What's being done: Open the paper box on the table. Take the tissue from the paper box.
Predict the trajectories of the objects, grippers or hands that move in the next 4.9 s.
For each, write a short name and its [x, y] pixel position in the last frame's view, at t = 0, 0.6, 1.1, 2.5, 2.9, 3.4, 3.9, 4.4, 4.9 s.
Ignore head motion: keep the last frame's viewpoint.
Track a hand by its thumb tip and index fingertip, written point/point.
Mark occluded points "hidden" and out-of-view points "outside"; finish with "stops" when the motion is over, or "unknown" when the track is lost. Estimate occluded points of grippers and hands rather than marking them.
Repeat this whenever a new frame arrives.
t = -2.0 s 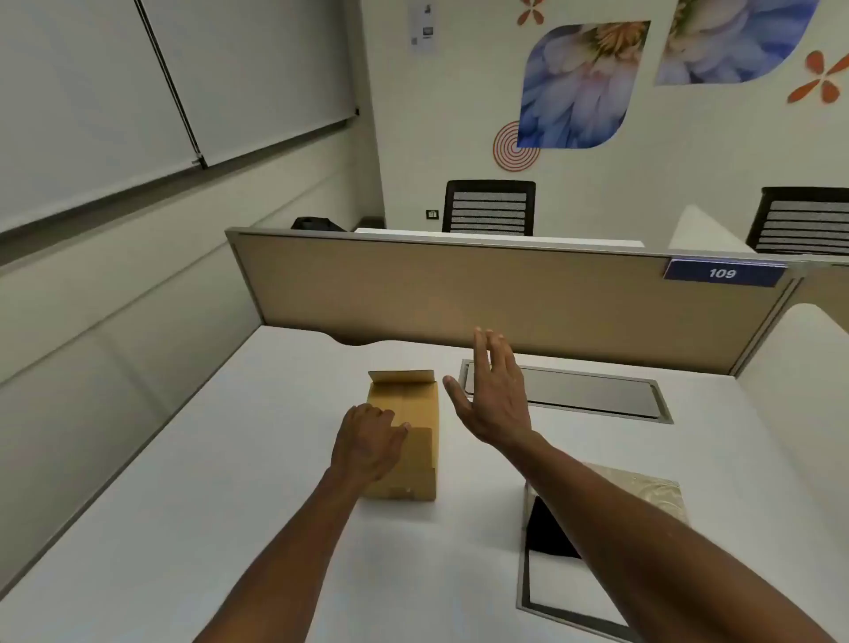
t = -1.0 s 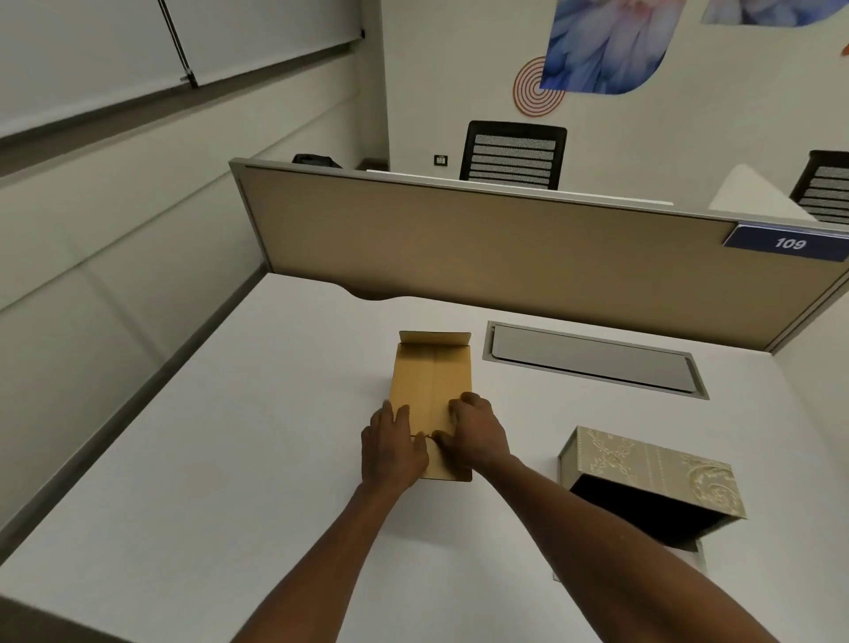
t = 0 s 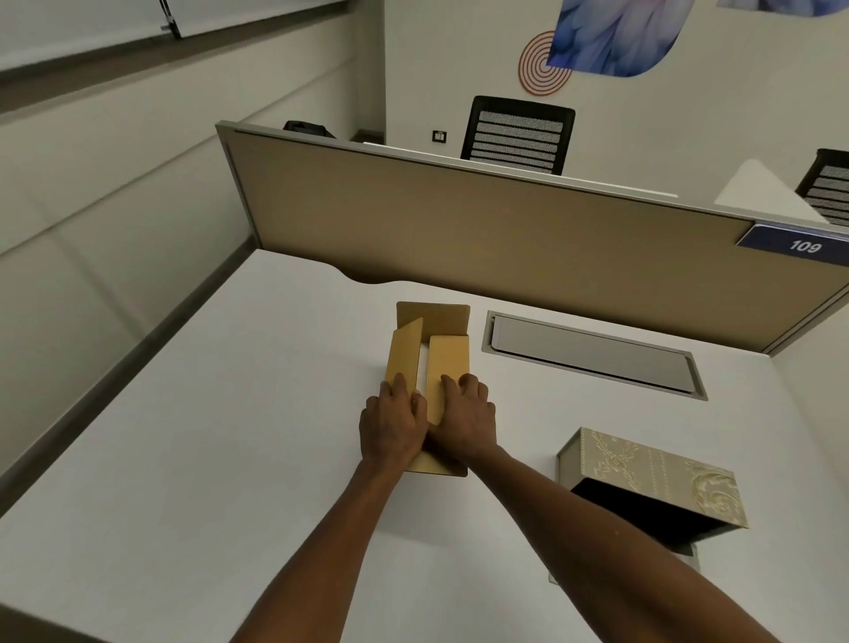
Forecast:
stack of white tissues: [423, 367] [423, 367] [423, 367] [419, 375] [418, 375] [416, 372] [421, 370] [422, 368] [426, 348]
left hand: [420, 392]/[398, 374] [390, 377]/[389, 371] [382, 376]/[388, 375] [391, 381]/[388, 371] [390, 382]/[388, 372] [390, 382]/[386, 372] [395, 383]/[389, 373] [394, 379]/[389, 370] [393, 377]/[381, 365]
right hand: [409, 415]/[443, 379] [475, 378]/[485, 361] [481, 381]/[513, 355] [408, 344]/[438, 356] [406, 348]/[432, 354] [406, 340]/[433, 354] [405, 344]/[417, 360] [404, 357]/[421, 358] [416, 330]/[427, 329]

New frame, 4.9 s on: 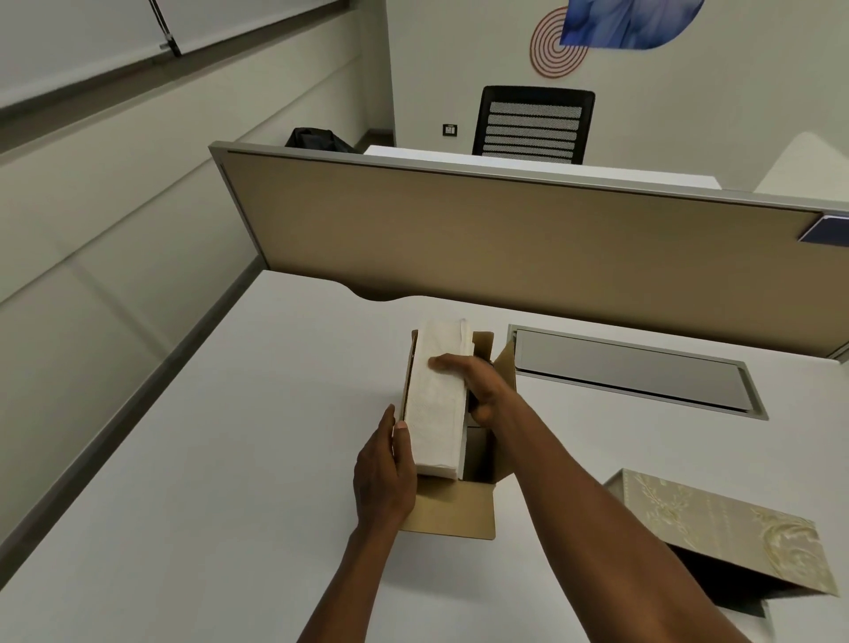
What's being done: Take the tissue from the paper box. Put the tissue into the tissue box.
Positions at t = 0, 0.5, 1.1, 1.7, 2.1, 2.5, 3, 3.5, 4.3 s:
stack of white tissues: [438, 398] [491, 365] [709, 544] outside outside [717, 642] [702, 620] [699, 612] [694, 628]
left hand: [403, 425]/[391, 406] [421, 446]/[380, 406] [673, 607]/[555, 479] outside/[694, 641] outside/[673, 605] [708, 640]/[658, 586] [648, 563]/[655, 579] [638, 551]/[615, 542] [631, 566]/[613, 560]
right hand: [428, 364]/[442, 358] [500, 326]/[502, 311] [772, 534]/[762, 497] outside outside outside outside [822, 636]/[791, 622] outside

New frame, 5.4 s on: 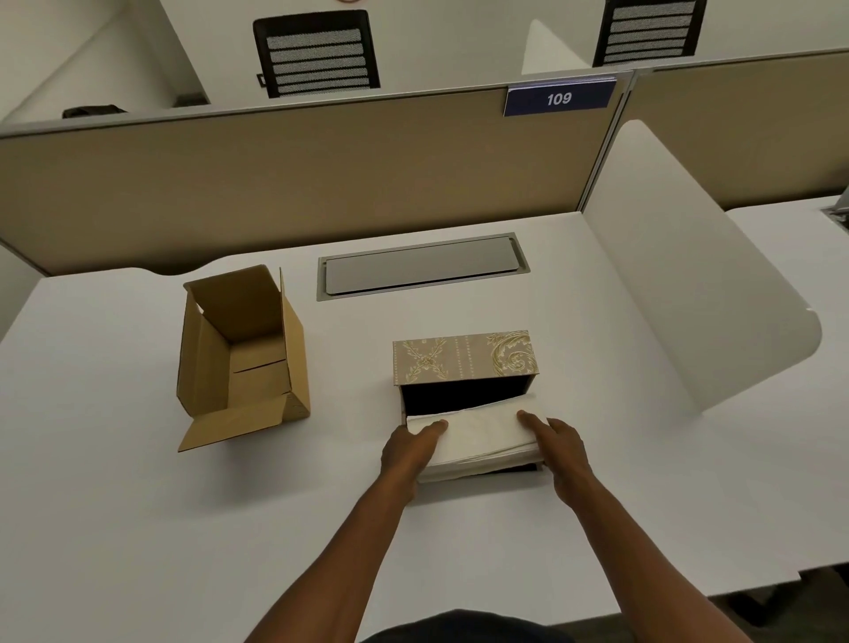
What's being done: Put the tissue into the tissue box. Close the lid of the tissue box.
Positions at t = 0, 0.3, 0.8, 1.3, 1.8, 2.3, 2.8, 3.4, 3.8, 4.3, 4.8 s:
stack of white tissues: [475, 437] [474, 437] [473, 436] [475, 424] stops
left hand: [443, 419]/[422, 428] [440, 423]/[422, 432] [438, 423]/[419, 423] [436, 406]/[416, 407] [435, 413]/[421, 411] [414, 406]/[405, 402] [419, 412]/[401, 403] [408, 416]/[399, 407] [405, 410]/[418, 420] [423, 419]/[413, 401] [472, 472]/[488, 428]
right hand: [520, 413]/[528, 425] [515, 413]/[520, 428] [514, 417]/[519, 421] [516, 411]/[513, 408] [512, 406]/[510, 407] [542, 399]/[529, 432] [524, 413]/[533, 401] [537, 417]/[526, 415] [532, 412]/[528, 408] [536, 385]/[554, 365] [476, 376]/[484, 333]

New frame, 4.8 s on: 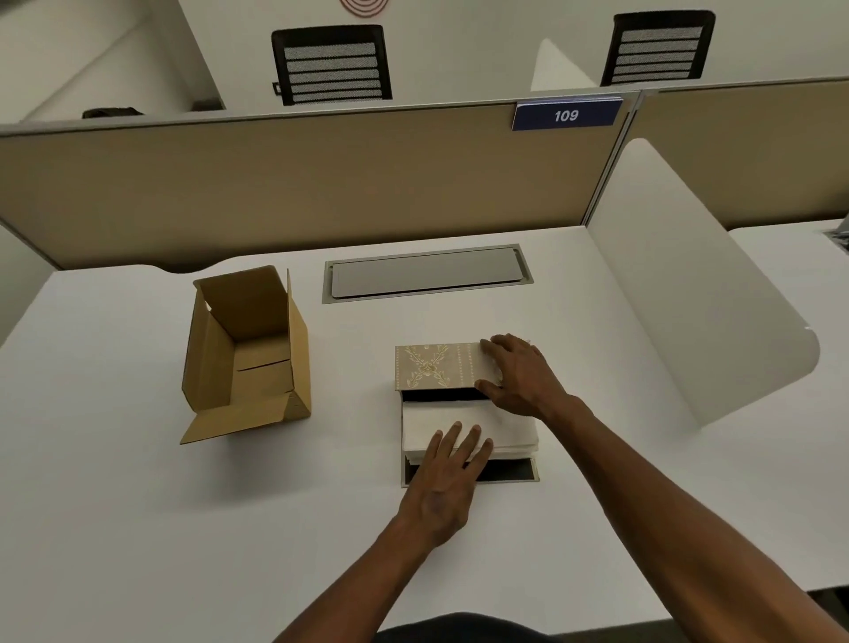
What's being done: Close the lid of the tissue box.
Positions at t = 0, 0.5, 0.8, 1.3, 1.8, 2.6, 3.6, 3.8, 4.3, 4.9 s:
stack of white tissues: [468, 428] [468, 428] [469, 438] [469, 450] [469, 451] hidden hidden hidden hidden hidden
beige patterned tissue box: [466, 381] [465, 387] [468, 400] [470, 410] [469, 409] [468, 421] [471, 432] stops
left hand: [469, 478]/[486, 434] [474, 477]/[488, 433] [478, 482]/[489, 434] [476, 490]/[487, 440] [477, 515]/[485, 451] [463, 539]/[459, 477] [465, 524]/[461, 499] [450, 488]/[440, 454] [466, 467]/[459, 419] [457, 468]/[456, 427]
right hand: [477, 382]/[485, 340] [476, 401]/[486, 347] [479, 419]/[478, 364] [471, 428]/[466, 389] [472, 427]/[468, 397] [473, 455]/[456, 394] [466, 476]/[462, 426] [464, 479]/[462, 420] [469, 473]/[488, 429] [481, 477]/[489, 426]

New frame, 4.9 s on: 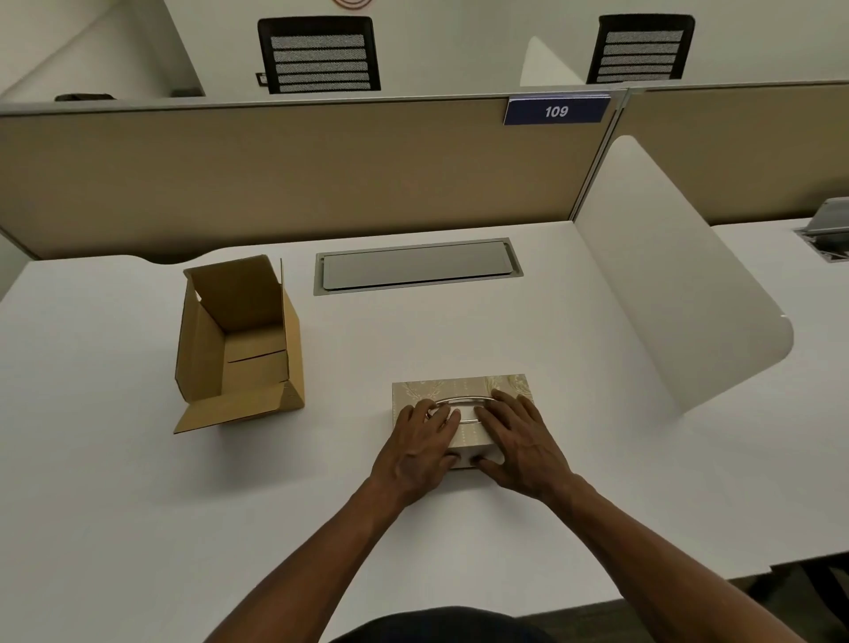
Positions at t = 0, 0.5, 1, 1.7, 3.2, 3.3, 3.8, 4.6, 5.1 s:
left hand: [453, 454]/[451, 414] [449, 467]/[451, 419] [443, 466]/[452, 420] [437, 431]/[385, 394] [433, 436]/[417, 417] [433, 436]/[417, 416] [430, 425]/[417, 409] stops
right hand: [476, 463]/[484, 413] [469, 464]/[496, 406] [472, 469]/[508, 393] [520, 408]/[537, 398] [509, 425]/[513, 434] [510, 426]/[513, 436] [521, 413]/[518, 424] [517, 426]/[513, 430] [519, 419]/[517, 429]

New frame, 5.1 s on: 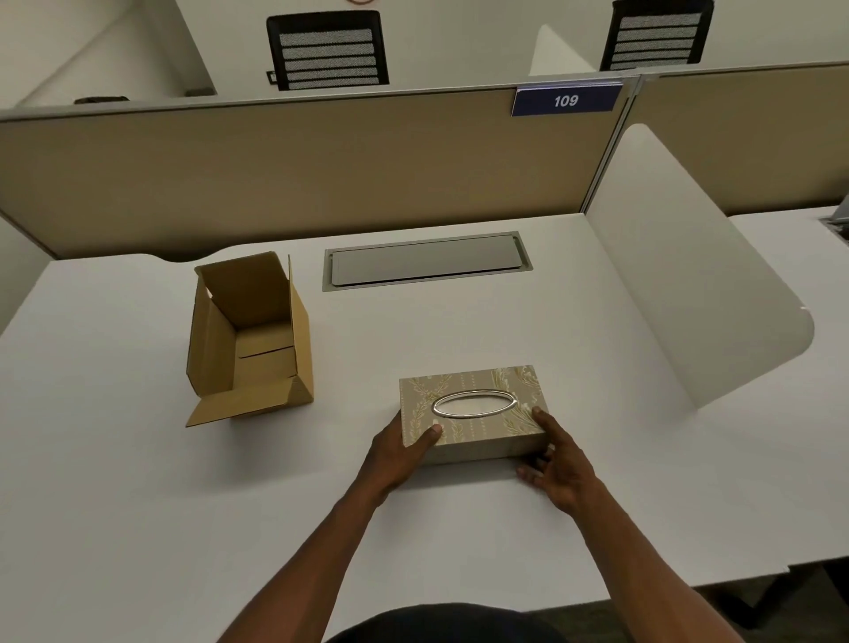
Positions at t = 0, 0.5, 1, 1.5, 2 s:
right hand: [526, 414]/[525, 424] [524, 407]/[527, 421] [518, 398]/[528, 429] [522, 391]/[548, 429] [528, 394]/[531, 410]

